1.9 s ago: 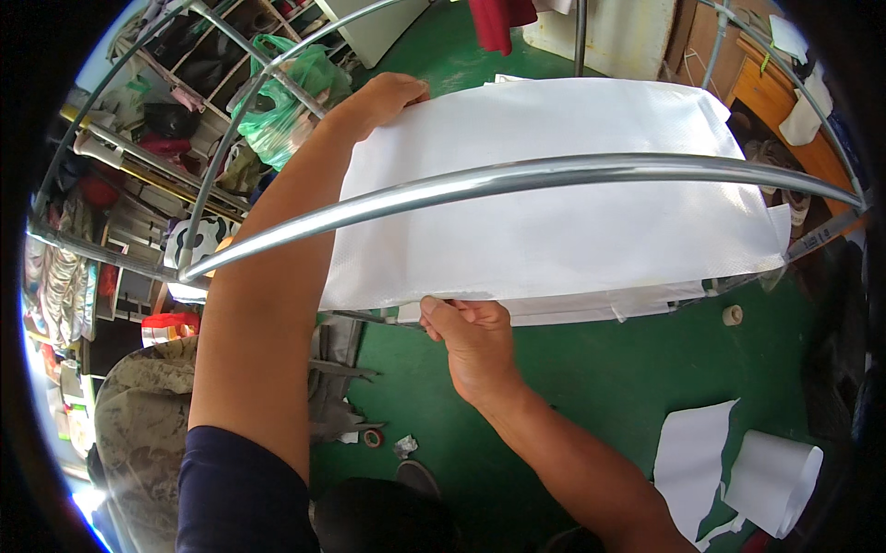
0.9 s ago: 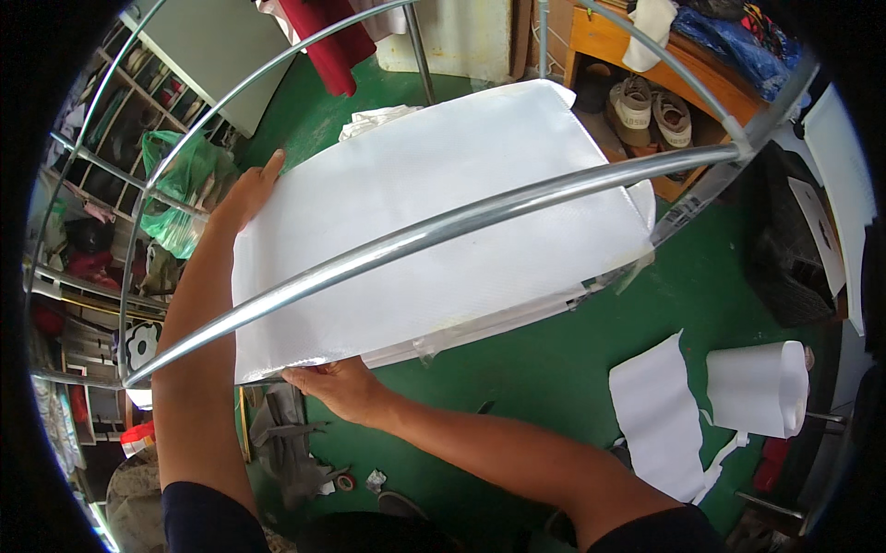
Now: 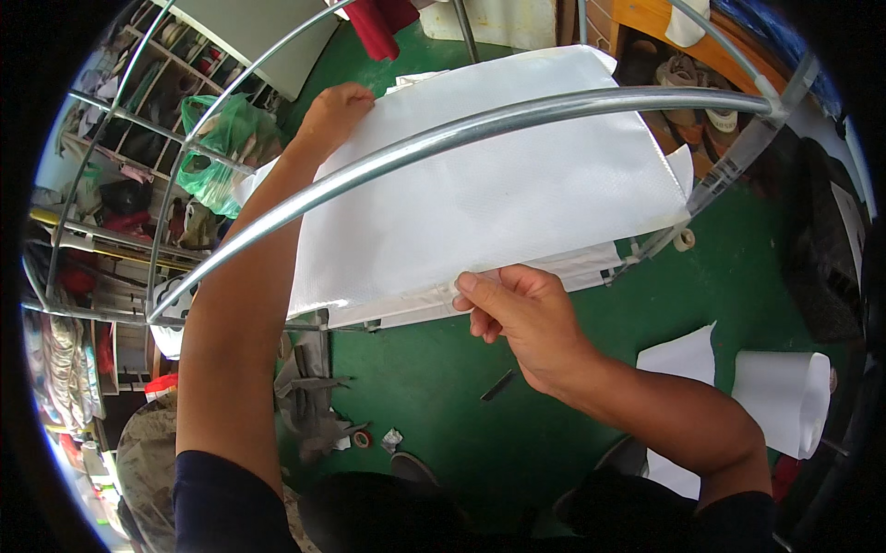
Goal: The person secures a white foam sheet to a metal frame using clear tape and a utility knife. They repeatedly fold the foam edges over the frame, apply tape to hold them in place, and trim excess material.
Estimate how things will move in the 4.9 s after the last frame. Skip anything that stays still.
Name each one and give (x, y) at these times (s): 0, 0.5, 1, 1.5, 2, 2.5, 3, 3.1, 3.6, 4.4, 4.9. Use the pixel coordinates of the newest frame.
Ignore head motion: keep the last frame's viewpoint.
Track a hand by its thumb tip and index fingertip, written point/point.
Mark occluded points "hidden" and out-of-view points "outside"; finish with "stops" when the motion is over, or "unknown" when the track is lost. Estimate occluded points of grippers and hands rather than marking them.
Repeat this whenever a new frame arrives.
white foam sheet: (464, 187) (468, 189) (470, 186) (470, 179) (481, 160) (475, 156) (483, 154) (484, 155) (491, 160) (540, 168) (531, 160)
left hand: (369, 103)/(369, 102) (387, 96)/(385, 100) (390, 95)/(388, 101) (390, 94)/(384, 95) (461, 239)/(478, 174) (465, 271)/(488, 197) (438, 251)/(487, 206) (437, 251)/(484, 203) (432, 252)/(478, 195) (494, 262)/(514, 183) (520, 39)/(509, 34)
right hand: (467, 282)/(461, 297) (474, 295)/(468, 296) (479, 286)/(476, 289) (475, 272)/(471, 259) (475, 266)/(471, 244) (472, 260)/(467, 231) (468, 259)/(467, 239) (468, 257)/(467, 240) (476, 273)/(471, 269) (630, 253)/(635, 271) (637, 245)/(625, 258)

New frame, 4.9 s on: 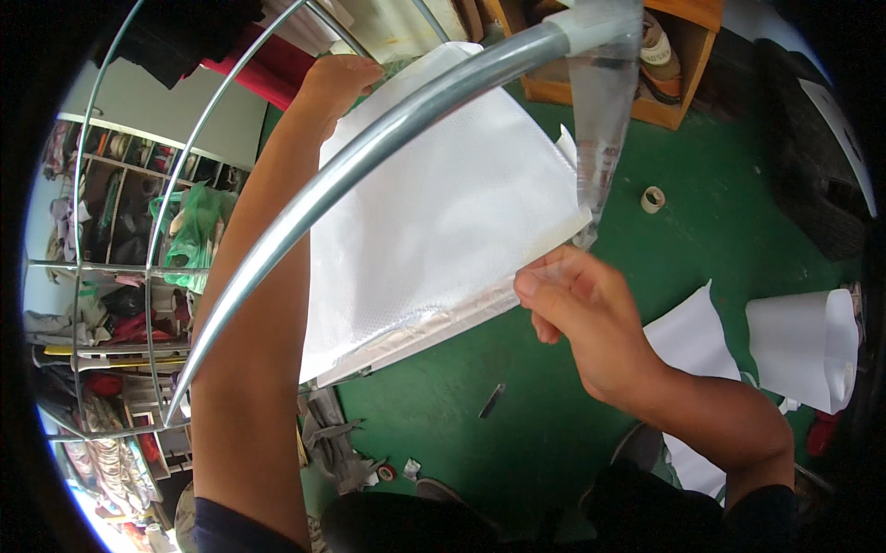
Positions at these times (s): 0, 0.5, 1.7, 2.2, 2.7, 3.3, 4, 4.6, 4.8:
left hand: (382, 69)/(376, 66) (395, 70)/(396, 67) (401, 73)/(401, 71) (410, 79)/(409, 81) (401, 77)/(403, 74) (393, 67)/(406, 69) (391, 76)/(409, 79) (392, 74)/(400, 84) (384, 68)/(395, 78)
right hand: (518, 279)/(521, 290) (542, 269)/(537, 284) (542, 277)/(540, 288) (540, 270)/(532, 279) (535, 272)/(528, 281) (540, 270)/(530, 278) (539, 261)/(527, 271) (538, 253)/(523, 266) (534, 254)/(521, 266)

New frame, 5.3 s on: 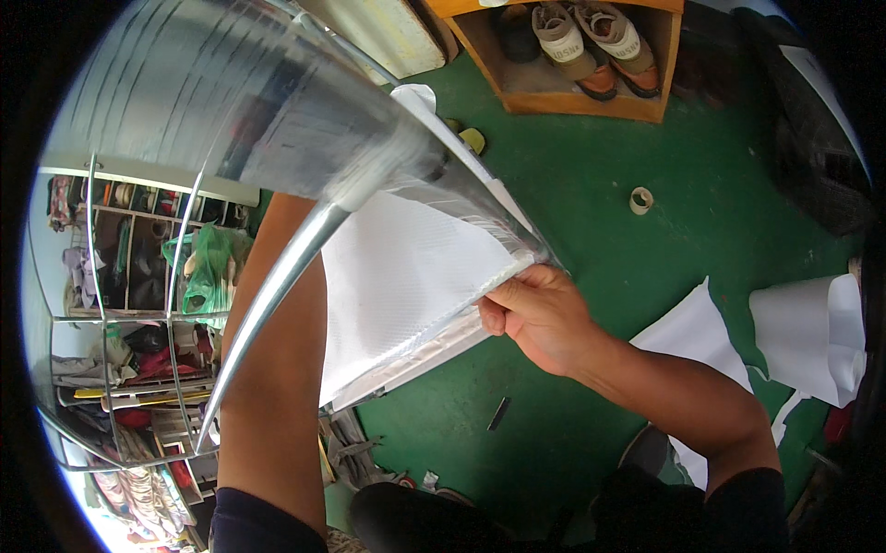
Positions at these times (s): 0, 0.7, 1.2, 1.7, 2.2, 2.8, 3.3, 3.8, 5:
white foam sheet: (395, 249) (394, 252) (391, 254) (395, 254) (391, 255) (399, 215) (404, 216) (341, 265) (317, 283)
left hand: (358, 139)/(363, 139) (345, 144)/(350, 146) (337, 147)/(342, 150) (340, 138)/(343, 143) (347, 135)/(346, 139) (359, 109)/(364, 113) (357, 103)/(365, 112) (345, 387)/(337, 369) (263, 369)/(274, 369)
right hand: (489, 281)/(478, 299) (496, 274)/(494, 293) (497, 266)/(493, 281) (519, 281)/(537, 307) (519, 276)/(515, 301) (507, 283)/(495, 305) (504, 289)/(483, 315) (500, 288)/(505, 309) (464, 315)/(464, 322)

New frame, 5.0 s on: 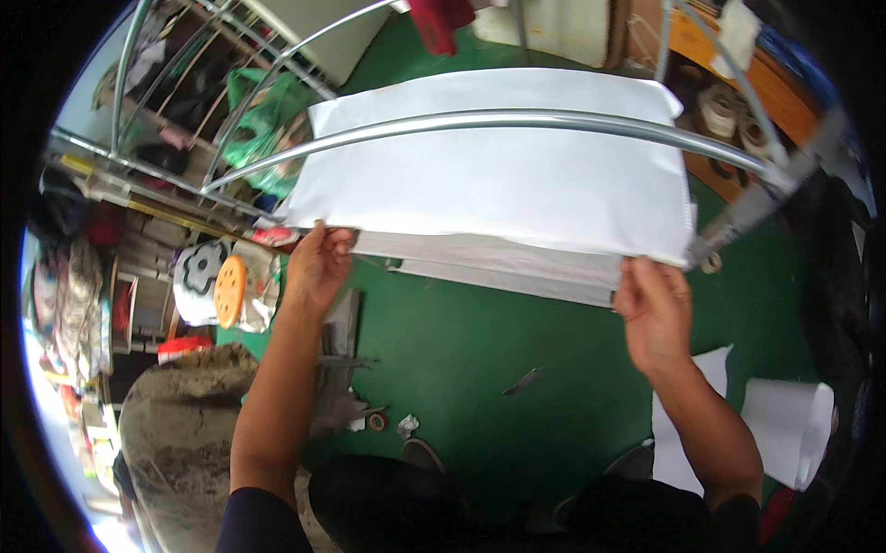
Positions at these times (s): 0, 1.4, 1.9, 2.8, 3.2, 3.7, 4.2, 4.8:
white foam sheet: (491, 159) (573, 151) (570, 139) (571, 137) (577, 137) (600, 143) (592, 145) (582, 144)
black utility knife blade: (522, 382) (522, 382) (522, 382) (521, 396) (613, 367) (627, 335) (645, 323) (651, 290)
left hand: (318, 224)/(333, 230) (553, 310)/(568, 276) (544, 284)/(566, 265) (558, 265)/(560, 267) (560, 262)/(563, 263) (586, 268)/(584, 274) (576, 287)/(588, 277) (574, 269)/(580, 256)
right hand: (644, 256)/(635, 262) (565, 354)/(571, 344) (527, 387)/(529, 384) (530, 398)/(523, 393) (620, 378)/(611, 367) (635, 348)/(632, 336) (651, 341)/(654, 326) (647, 314)/(647, 279)

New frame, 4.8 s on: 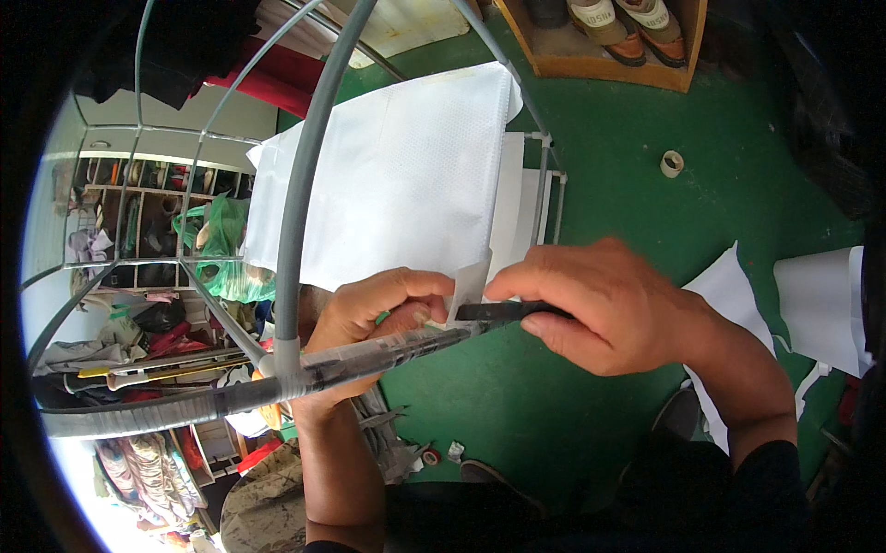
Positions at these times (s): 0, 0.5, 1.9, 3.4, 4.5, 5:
white foam sheet: (385, 182) (391, 178) (396, 179) (404, 177) (399, 186) (396, 189)
black utility knife blade: (509, 311) (479, 329) (550, 371) (575, 366) stops
left hand: (437, 313)/(446, 290) (456, 297)/(457, 283) (463, 305)/(479, 297) (462, 309)/(466, 304) (499, 354)/(486, 357) (490, 342)/(481, 349)
right hand: (536, 325)/(510, 293) (522, 349)/(536, 341) (568, 373)/(559, 364) (498, 313)/(491, 277) (478, 299)/(484, 309) (467, 304)/(456, 310)

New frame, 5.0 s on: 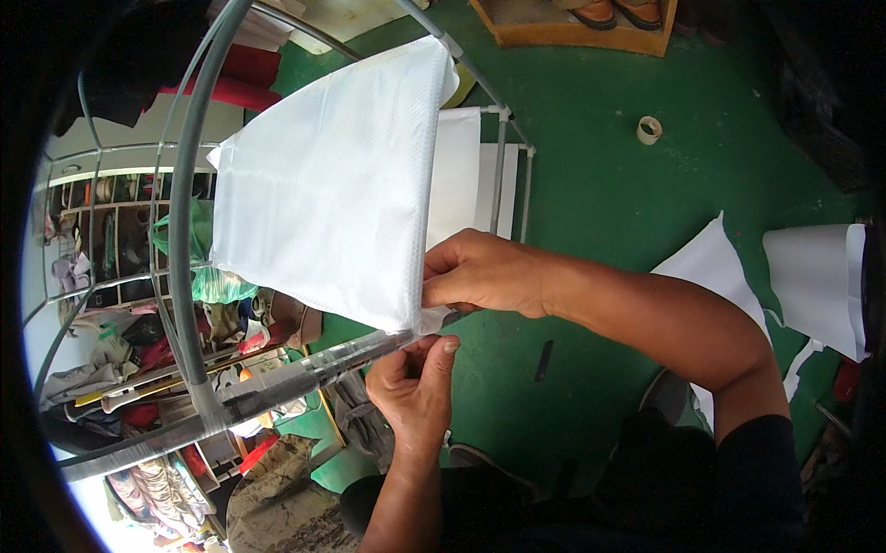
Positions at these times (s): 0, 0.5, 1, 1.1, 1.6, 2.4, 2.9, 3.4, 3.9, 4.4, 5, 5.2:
black utility knife blade: (544, 361) (544, 361) (544, 361) (544, 361) (528, 369) (458, 308) (459, 301) (445, 310) (472, 281) (452, 307) (433, 319) (435, 318)
left hand: (448, 336)/(440, 344) (452, 347)/(440, 350) (433, 342)/(438, 351) (434, 342)/(436, 354) stops
right hand: (419, 299)/(411, 304) (459, 310)/(464, 313) (542, 362)/(542, 358) (549, 362)/(549, 359) (555, 361)/(552, 357) (559, 321)/(562, 308) (508, 314)/(506, 296) (490, 318)/(475, 294) (502, 281)/(491, 271) (490, 304)/(484, 292) (479, 310)/(476, 305) (477, 310)/(475, 305)

